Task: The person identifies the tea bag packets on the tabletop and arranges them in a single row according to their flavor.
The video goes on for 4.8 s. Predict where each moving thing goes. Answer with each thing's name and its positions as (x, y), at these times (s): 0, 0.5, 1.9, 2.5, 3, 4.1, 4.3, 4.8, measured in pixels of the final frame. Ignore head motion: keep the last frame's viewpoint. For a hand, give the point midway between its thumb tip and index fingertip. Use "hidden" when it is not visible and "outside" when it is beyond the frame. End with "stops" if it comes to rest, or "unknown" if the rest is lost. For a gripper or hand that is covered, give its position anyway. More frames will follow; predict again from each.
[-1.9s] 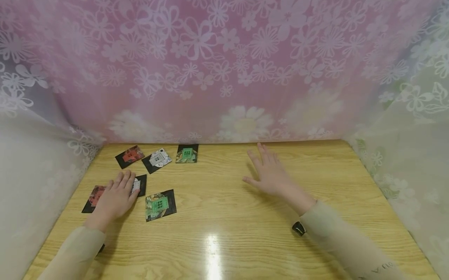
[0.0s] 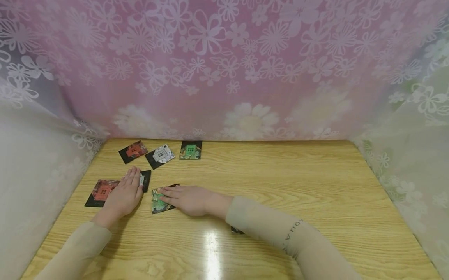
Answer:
green and black tea bag packet: (166, 198) (187, 186) (266, 165) (300, 167) (310, 170) (318, 168) (324, 167) (331, 168)
right hand: (171, 200) (192, 189) (270, 168) (303, 171) (313, 170) (321, 169) (325, 169) (332, 170)

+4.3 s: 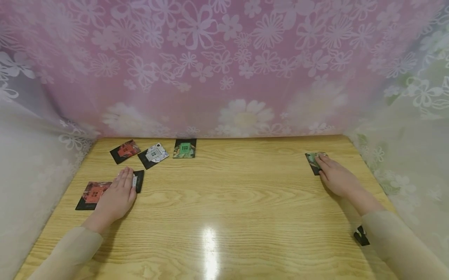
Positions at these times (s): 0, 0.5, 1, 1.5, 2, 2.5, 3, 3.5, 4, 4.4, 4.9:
green and black tea bag packet: (184, 149) (184, 149) (184, 149) (184, 149) (184, 149) (184, 149) (184, 149) (184, 149) (185, 148) (188, 149) (202, 156)
right hand: (321, 165) (327, 166) (325, 163) (305, 151) (275, 146) (245, 148) (219, 152) (201, 152) (191, 153) (194, 153) (210, 161)

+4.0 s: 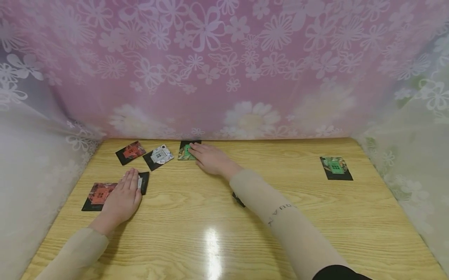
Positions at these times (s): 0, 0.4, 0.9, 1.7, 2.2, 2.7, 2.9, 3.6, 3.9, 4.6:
green and black tea bag packet: (189, 150) (192, 151) (207, 158) (239, 166) (261, 172) (264, 174) (264, 173) (266, 170) (278, 166) (292, 169)
right hand: (196, 155) (199, 155) (214, 163) (246, 171) (268, 178) (271, 174) (270, 174) (269, 169) (280, 165) (297, 166)

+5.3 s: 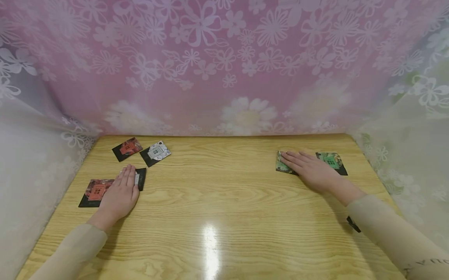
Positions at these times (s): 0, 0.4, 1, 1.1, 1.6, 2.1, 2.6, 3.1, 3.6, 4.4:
green and black tea bag packet: (289, 163) (288, 162) (295, 162) stops
white and black tea bag packet: (134, 180) (134, 180) (134, 180) (134, 180) (134, 180) (134, 180) (134, 180) (134, 180) (141, 181) (174, 175)

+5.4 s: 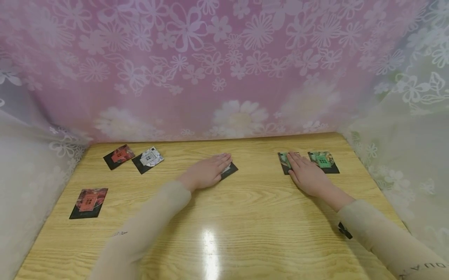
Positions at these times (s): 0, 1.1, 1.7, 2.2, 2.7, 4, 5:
white and black tea bag packet: (223, 167) (244, 167) (255, 166) hidden hidden (259, 164) (259, 164)
left hand: (232, 166) (250, 169) (259, 165) unknown

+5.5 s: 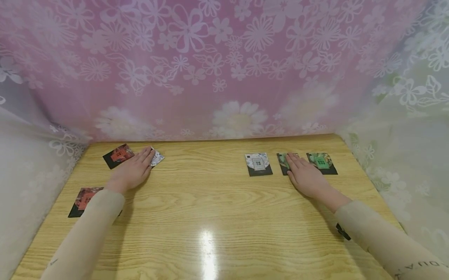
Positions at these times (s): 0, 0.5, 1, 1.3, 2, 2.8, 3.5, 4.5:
white and black tea bag packet: (149, 159) (155, 159) (178, 159) (192, 159) (219, 163) (217, 165) (219, 165) hidden
left hand: (159, 159) (167, 157) (188, 157) (202, 156) (228, 160) (221, 161) (224, 163) unknown

